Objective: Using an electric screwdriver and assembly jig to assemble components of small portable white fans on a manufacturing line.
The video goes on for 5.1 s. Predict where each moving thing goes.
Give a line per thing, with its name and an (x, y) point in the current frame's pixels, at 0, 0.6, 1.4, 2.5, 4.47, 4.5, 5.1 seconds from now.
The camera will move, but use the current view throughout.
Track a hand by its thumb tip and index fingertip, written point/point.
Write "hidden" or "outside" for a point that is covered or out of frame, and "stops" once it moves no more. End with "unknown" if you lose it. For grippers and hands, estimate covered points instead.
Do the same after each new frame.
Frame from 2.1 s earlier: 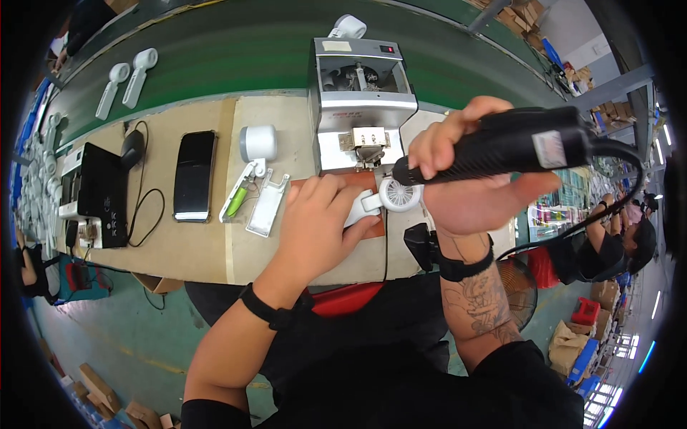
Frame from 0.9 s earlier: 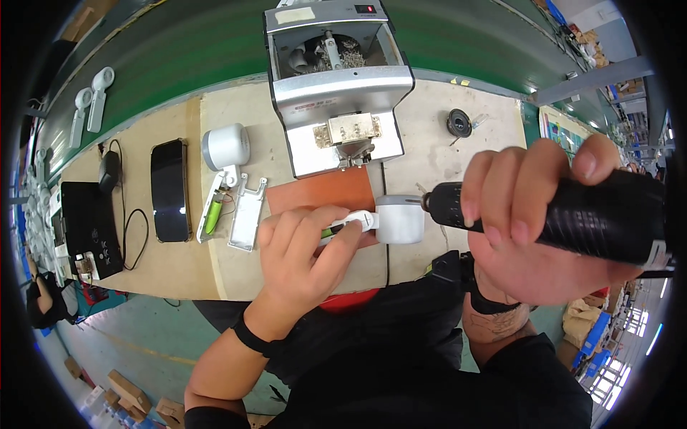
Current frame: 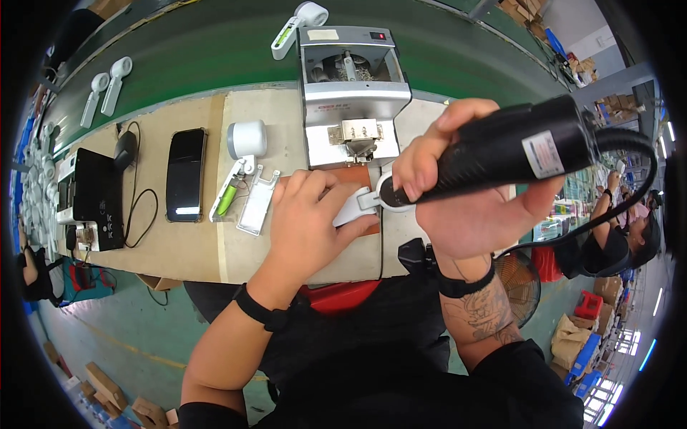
black electric screwdriver: (492, 152) (452, 101) (506, 167) (497, 176) (480, 177) stops
left hand: (370, 227)/(360, 190) (370, 224)/(381, 193) (374, 227)/(375, 195) (376, 228)/(376, 188) (368, 223)/(369, 192) stops
right hand: (579, 178)/(457, 118) (538, 130)/(404, 82) (583, 191)/(462, 121) (574, 216)/(460, 135) (559, 197)/(437, 148) stops

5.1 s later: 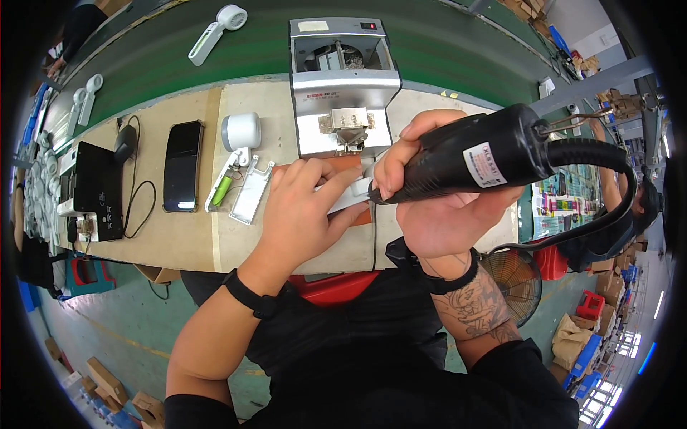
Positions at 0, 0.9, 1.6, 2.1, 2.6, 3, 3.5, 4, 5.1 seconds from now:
black electric screwdriver: (464, 156) (455, 165) (601, 216) (569, 204) (565, 216) (566, 254) (565, 256) (529, 97) (468, 103)
white handheld fan: (357, 192) (354, 194) (239, 132) (224, 23) (225, 34) stops
white handheld fan: (215, 33) (215, 33) (215, 33) (215, 33) (158, 35) (180, 45) (325, 241) (373, 206) (359, 181)
left hand: (359, 211)/(358, 181) (360, 211)/(356, 184) (217, 142)/(215, 115) (212, 27)/(214, 20) (169, 42)/(162, 36) (171, 57)/(169, 58) (298, 231)/(303, 203) (358, 218)/(365, 199) (360, 204)/(368, 191)
right hand: (549, 180)/(419, 125) (519, 173)/(393, 153) (643, 242)/(607, 196) (603, 224)/(560, 192) (590, 240)/(543, 209) (585, 274)/(543, 241) (597, 287)/(544, 229) (611, 142)/(467, 45) (555, 138)/(411, 82)

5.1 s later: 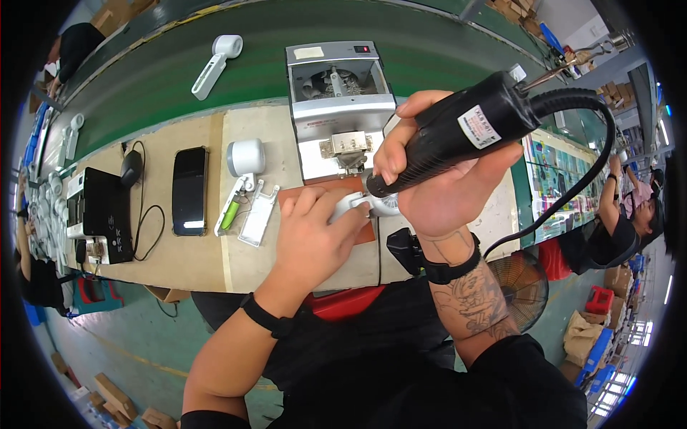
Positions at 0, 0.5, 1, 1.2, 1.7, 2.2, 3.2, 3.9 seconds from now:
black electric screwdriver: (456, 131) (415, 149) (410, 139) (479, 125) (385, 98) (519, 164) (441, 181) (591, 276)
white handheld fan: (361, 204) (359, 203) (371, 208) (374, 205) (380, 210) (385, 215) (366, 225) (243, 207)
left hand: (363, 224)/(370, 212) (356, 229)/(361, 216) (366, 231)/(371, 216) (359, 227)/(370, 210) (358, 232)/(361, 225) (366, 229)/(371, 196) (360, 232)/(361, 209) (239, 234)/(235, 206)
right hand: (541, 156)/(403, 112) (412, 192)/(386, 141) (464, 192)/(374, 135) (545, 163)/(407, 93) (440, 143)/(352, 106) (579, 196)/(451, 126) (492, 236)/(388, 176) (608, 298)/(582, 256)

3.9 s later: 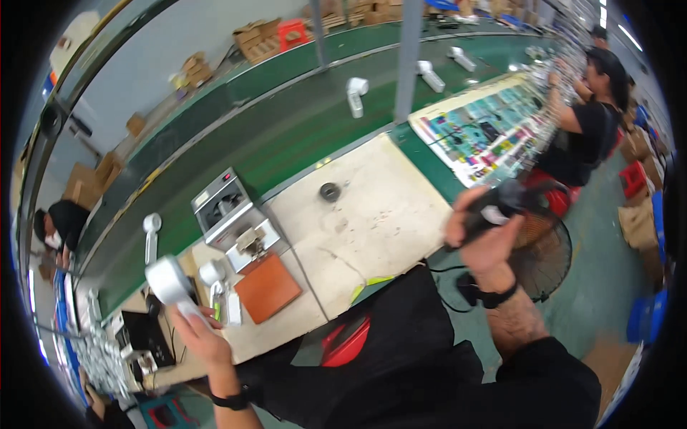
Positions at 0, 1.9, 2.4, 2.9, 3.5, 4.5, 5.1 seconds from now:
black electric screwdriver: (488, 212) hidden hidden (457, 171) (518, 260) (476, 292) (388, 276)
white handheld fan: (178, 295) (247, 147) (243, 148) (237, 158) (168, 186) (181, 210) (169, 225)
left hand: (194, 312)/(194, 301) (241, 185)/(240, 173) (237, 193)/(238, 179) (239, 196)/(233, 179) (161, 202)/(163, 204) (187, 235)/(183, 226) (224, 298)/(196, 281)

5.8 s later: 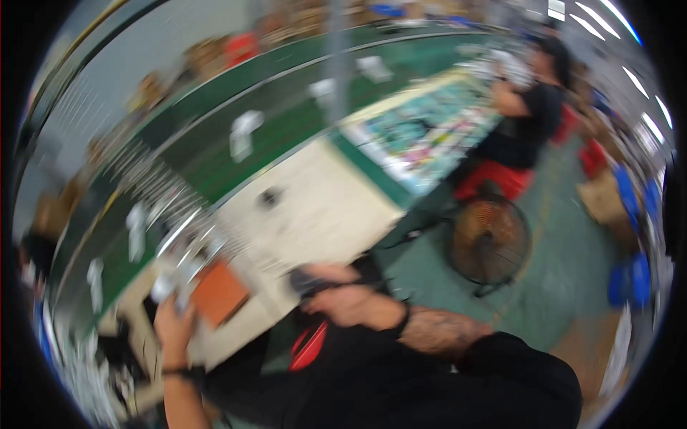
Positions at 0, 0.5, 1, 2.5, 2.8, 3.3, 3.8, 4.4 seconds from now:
black electric screwdriver: (311, 284) (264, 266) (220, 241) stops
opened white fan with green battery and loose cover: (170, 294) (169, 300) (168, 357) (412, 116) stops
left hand: (194, 306)/(178, 292) (164, 309)/(156, 303) (190, 381)/(136, 363) (224, 381)/(227, 385) (203, 357)/(205, 360) (223, 312)/(203, 304) (229, 314)/(211, 304) (225, 307)/(214, 303)
right hand: (312, 298)/(305, 290) (280, 292)/(276, 280) (279, 348)/(276, 292) (419, 126)/(429, 116) (410, 197)/(413, 193) (290, 280)/(300, 280) (308, 278)/(315, 276) (317, 271)/(324, 268)

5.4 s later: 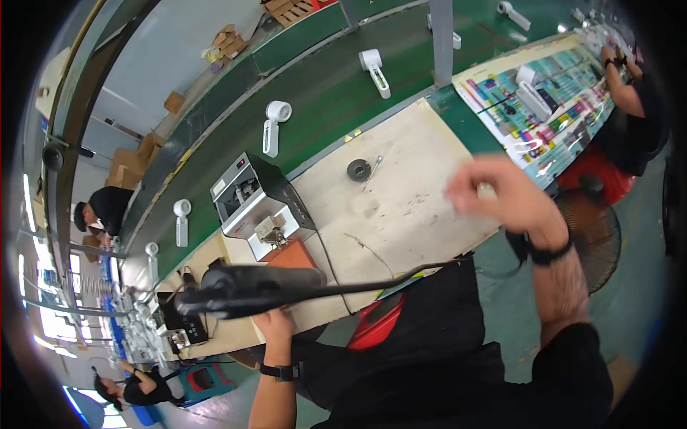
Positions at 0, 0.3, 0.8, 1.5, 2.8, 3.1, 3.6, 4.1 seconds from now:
white handheld fan: (275, 127) (275, 127) (275, 127) (289, 131) (271, 147) (278, 141) (261, 151) (259, 149)
left hand: (275, 297)/(265, 288) (215, 183)/(214, 179) (281, 127)/(280, 129) (286, 141)/(284, 156) (268, 148)/(277, 144) (269, 134)/(268, 138) (246, 156)/(243, 154) (264, 150)/(261, 150)
right hand: (458, 220)/(454, 217) (413, 143)/(419, 139) (413, 126)/(419, 124) (411, 124)/(419, 125) (398, 128)/(400, 128) (422, 123)/(428, 127) (408, 123)/(410, 124) (406, 121)/(413, 122)

